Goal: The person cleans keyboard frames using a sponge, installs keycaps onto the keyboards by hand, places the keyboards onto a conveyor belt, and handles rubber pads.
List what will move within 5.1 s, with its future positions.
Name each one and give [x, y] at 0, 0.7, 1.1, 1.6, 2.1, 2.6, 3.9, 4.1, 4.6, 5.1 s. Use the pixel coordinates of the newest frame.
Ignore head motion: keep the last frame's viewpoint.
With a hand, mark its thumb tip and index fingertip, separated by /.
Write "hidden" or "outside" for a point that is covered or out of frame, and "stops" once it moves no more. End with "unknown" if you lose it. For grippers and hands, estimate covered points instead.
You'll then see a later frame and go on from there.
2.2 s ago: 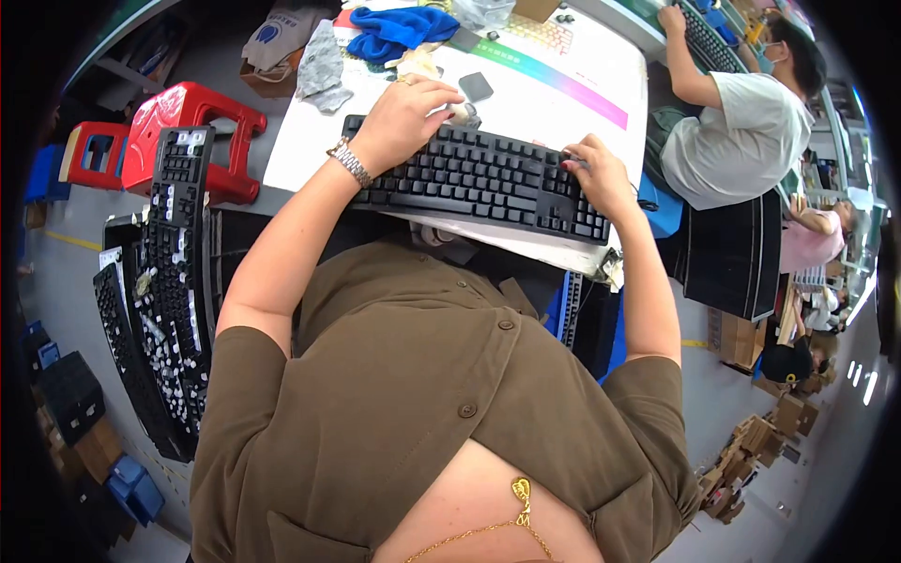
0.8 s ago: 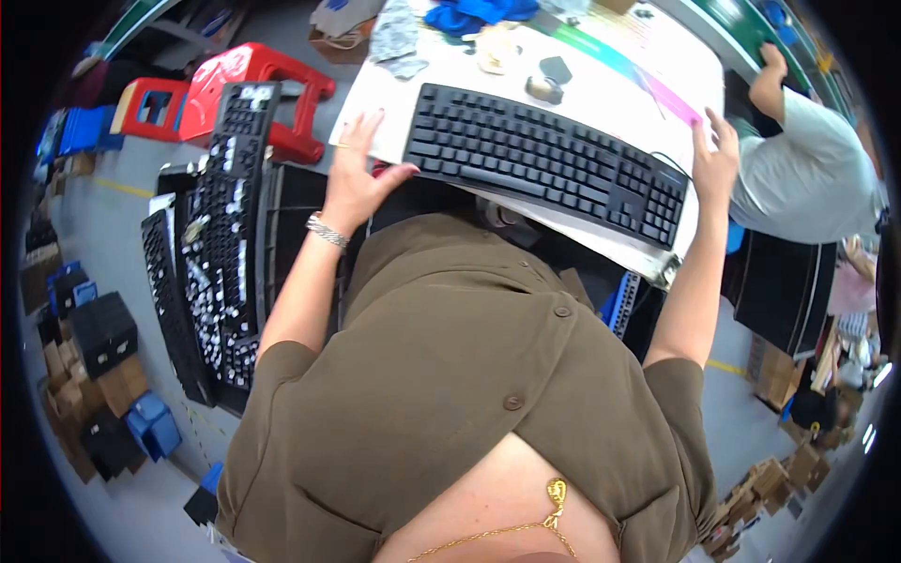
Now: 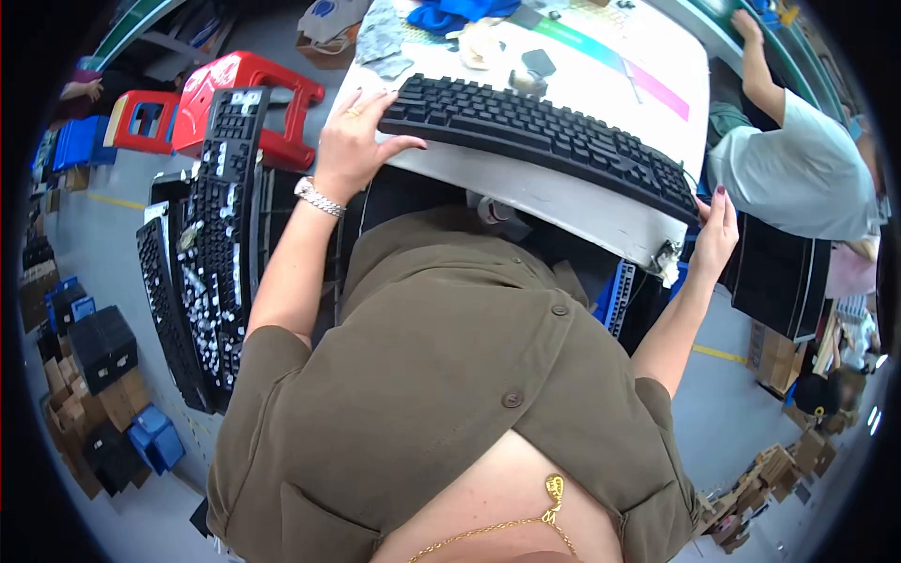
black keyboard with cable: [546, 134] [583, 110] [571, 101] [583, 121] [559, 126] [562, 149] [607, 138] [607, 138] [599, 131] [595, 130]
left hand: [420, 141]/[393, 96] [432, 78]/[390, 55] [427, 70]/[417, 54] [435, 47]/[425, 77] [409, 58]/[424, 82] [421, 97]/[436, 107] [441, 68]/[463, 55] [442, 65]/[464, 55] [444, 77]/[464, 63] [471, 122]/[475, 73]
right hand: [719, 197]/[715, 191] [740, 185]/[721, 169] [734, 169]/[701, 136] [752, 165]/[712, 153] [734, 168]/[697, 163] [736, 173]/[705, 172] [675, 237]/[673, 214] [673, 247]/[667, 232] [690, 240]/[687, 232] [704, 216]/[703, 210]

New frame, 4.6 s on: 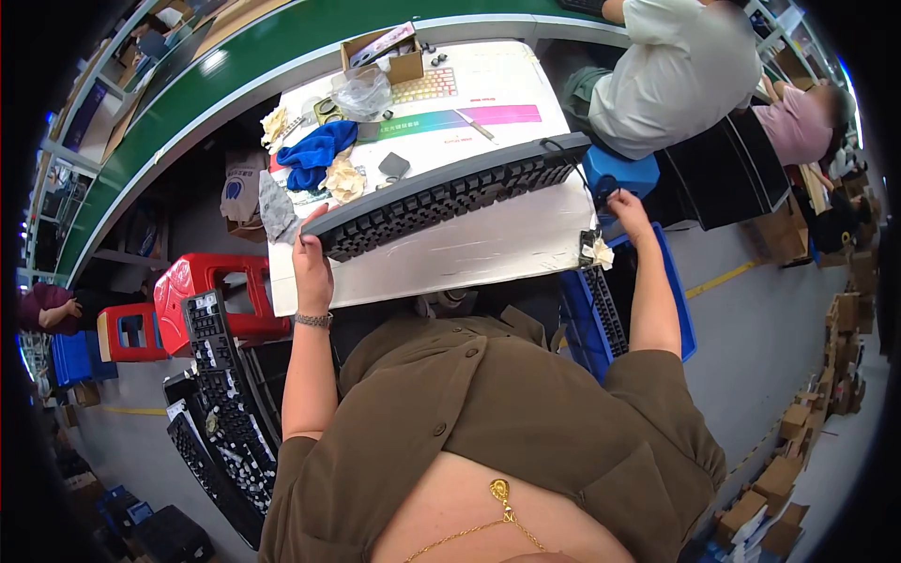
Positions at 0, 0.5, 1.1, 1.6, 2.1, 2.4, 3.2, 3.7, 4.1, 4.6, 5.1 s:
black keyboard with cable: [445, 196] [449, 199] [391, 100] outside outside stops
slim metal knife: [474, 125] [474, 125] [474, 125] [474, 125] [474, 125] [474, 125] [455, 151] [443, 170] stops
left hand: [314, 233]/[326, 211] [354, 251]/[338, 212] [284, 140]/[293, 133] [260, 6]/[268, 12] [50, 224]/[72, 158] unknown
right hand: [606, 212]/[599, 208] [601, 184]/[599, 179] outside [499, 126]/[488, 108] [481, 235]/[495, 249] [482, 235]/[496, 249] [469, 167]/[465, 153] [449, 182]/[443, 162] [484, 108]/[492, 85] [467, 127]/[473, 109] [456, 148]/[467, 123]

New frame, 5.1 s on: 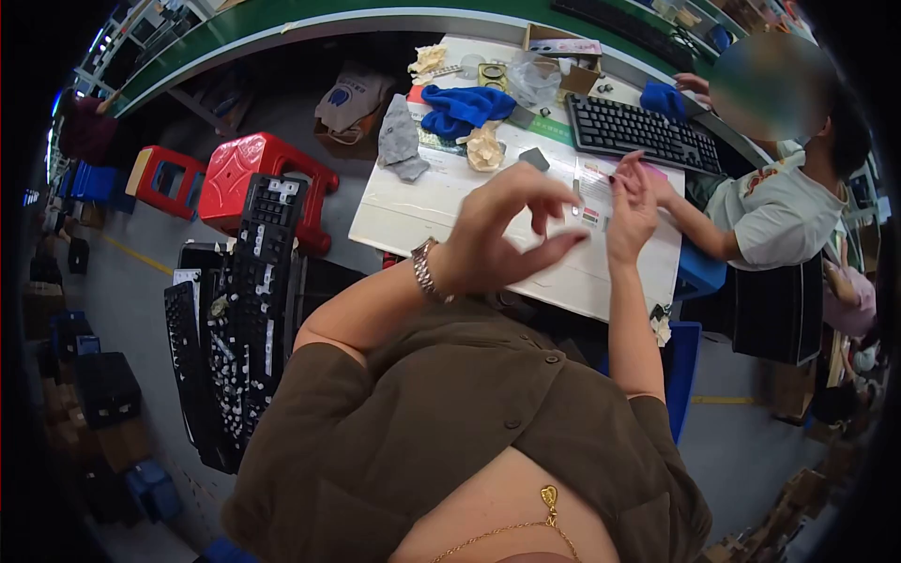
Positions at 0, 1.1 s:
left hand: [562, 254]/[560, 218] [477, 207]/[477, 180]
right hand: [612, 187]/[630, 171] [524, 162]/[540, 155]

